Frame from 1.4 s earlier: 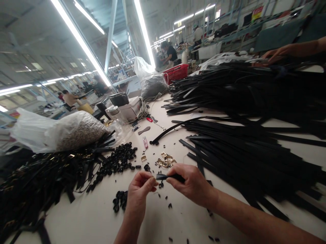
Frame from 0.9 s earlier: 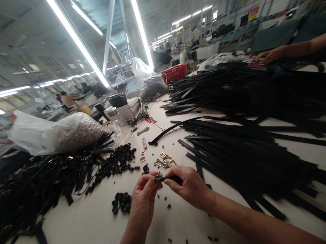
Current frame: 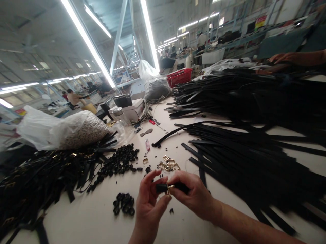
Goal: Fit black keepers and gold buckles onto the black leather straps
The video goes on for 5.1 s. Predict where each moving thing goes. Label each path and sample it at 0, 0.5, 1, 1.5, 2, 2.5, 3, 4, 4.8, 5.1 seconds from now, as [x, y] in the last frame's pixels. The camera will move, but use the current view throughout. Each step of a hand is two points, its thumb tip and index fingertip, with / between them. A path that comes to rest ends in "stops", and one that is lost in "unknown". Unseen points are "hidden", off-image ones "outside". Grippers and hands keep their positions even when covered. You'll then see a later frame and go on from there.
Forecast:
short black leather strap: [173, 187] [172, 191] [172, 193] [173, 190] [174, 180] [173, 185] [172, 180] [174, 184] stops
gold buckle: [169, 189] [167, 191] [167, 194] [168, 191] [154, 179] [157, 182] [164, 181] [161, 184] [164, 188] [158, 185]
left hand: [168, 193]/[154, 174] [165, 193]/[162, 192] [167, 196]/[163, 185] [171, 198]/[165, 183] [156, 184]/[152, 174] [156, 183]/[154, 176] [160, 188]/[159, 180] [157, 187]/[152, 178] [163, 187]/[160, 182] [157, 185]/[157, 179]
right hand: [170, 189]/[169, 188] [170, 192]/[171, 192] [170, 195]/[170, 193] [169, 190]/[171, 191] [172, 182]/[172, 181] [169, 188]/[172, 192] [169, 181]/[173, 186] [169, 185]/[168, 185] [170, 189]/[167, 184] [172, 186]/[168, 188]

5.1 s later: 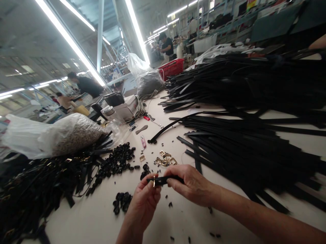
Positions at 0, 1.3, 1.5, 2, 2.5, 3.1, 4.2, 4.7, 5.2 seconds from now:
short black leather strap: [169, 180] [164, 183] [164, 185] [163, 180] [163, 179] [165, 180] [168, 187] [169, 189] [165, 185]
gold buckle: [154, 182] [161, 184] [163, 185] [150, 177] [150, 179] [163, 181] [166, 187] [166, 185] [161, 183]
left hand: [153, 183]/[153, 176] [160, 190]/[156, 179] [163, 194]/[159, 180] [150, 184]/[146, 174] [151, 184]/[147, 173] [161, 182]/[158, 176] [169, 190]/[163, 189] [164, 188]/[163, 186] [159, 187]/[155, 183]
right hand: [168, 181]/[165, 184] [165, 183]/[167, 188] [165, 183]/[167, 188] [169, 179]/[166, 183] [168, 179]/[163, 180] [166, 182]/[165, 182] [165, 196]/[175, 199] [169, 191]/[173, 198] [170, 186]/[174, 194]

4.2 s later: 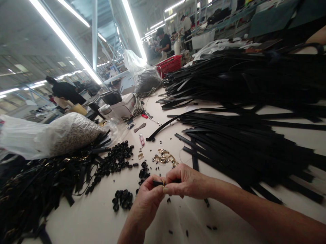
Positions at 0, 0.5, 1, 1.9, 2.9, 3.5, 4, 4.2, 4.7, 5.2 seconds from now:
short black leather strap: [166, 183] [167, 185] [163, 181] [164, 178] [164, 185] [161, 164] [160, 144] [163, 140] [164, 142] [160, 144]
left hand: [166, 187]/[161, 186] [162, 185]/[161, 182] [157, 184]/[154, 180] [154, 181]/[154, 175] [164, 186]/[163, 187] [165, 181]/[164, 182] [137, 170]/[137, 167] [137, 164]/[137, 162] [176, 177]/[177, 173] [144, 171]/[144, 170]
right hand: [162, 193]/[173, 195] [167, 187]/[171, 194] [168, 182]/[172, 190] [165, 179]/[168, 184] [168, 168]/[165, 166] [160, 184]/[157, 183] [165, 162]/[166, 168] [168, 157]/[171, 163] [172, 151]/[176, 159] [170, 155]/[173, 162]

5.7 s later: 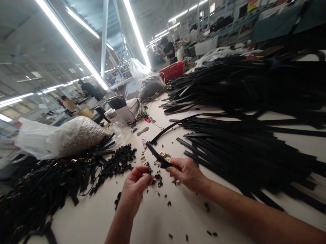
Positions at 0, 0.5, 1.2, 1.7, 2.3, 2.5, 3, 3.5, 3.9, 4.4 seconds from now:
short black leather strap: [159, 157] [155, 162] [154, 163] [152, 165] [157, 173] [159, 178] [153, 166] [153, 163] [151, 172] [149, 178]
black keeper loop: [150, 173] [158, 175] [159, 173] [162, 174] [165, 183] [165, 186] [165, 178] [163, 173] hidden hidden
left hand: [150, 175]/[147, 169] [159, 177]/[154, 172] [158, 177]/[157, 178] [162, 180]/[159, 174] [166, 188]/[162, 183] [164, 190]/[160, 186] [164, 181]/[166, 179] [160, 178]/[160, 174] stops
right hand: [167, 168]/[169, 173] [164, 173]/[166, 178] [164, 174]/[166, 179] [165, 176]/[167, 180] [168, 184]/[170, 188] [167, 189]/[171, 192] [167, 181]/[167, 186] [165, 174]/[167, 177] [165, 178]/[166, 183] [167, 179]/[170, 186]

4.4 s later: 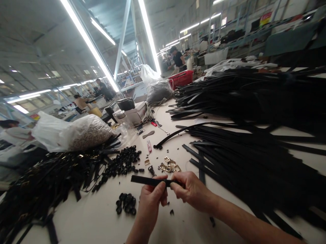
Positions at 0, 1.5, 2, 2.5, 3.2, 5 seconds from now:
left hand: [164, 183]/[166, 178] [77, 163]/[77, 166] [85, 181]/[80, 190] [85, 178]/[84, 186] [137, 185]/[136, 190] unknown
right hand: [172, 185]/[175, 193] [175, 177]/[173, 174] unknown

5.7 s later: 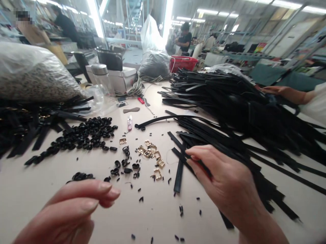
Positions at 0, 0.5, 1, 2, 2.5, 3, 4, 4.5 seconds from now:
short black leather strap: [179, 174] [171, 171] [196, 127] [146, 176] [144, 179] [148, 168] [144, 175] [139, 182]
right hand: [191, 162]/[186, 156] [177, 169]/[174, 172] [208, 126]/[197, 121] [146, 179]/[147, 180] [143, 182]/[147, 183] [149, 174]/[150, 169] [145, 183]/[145, 174] [146, 179]/[143, 187]

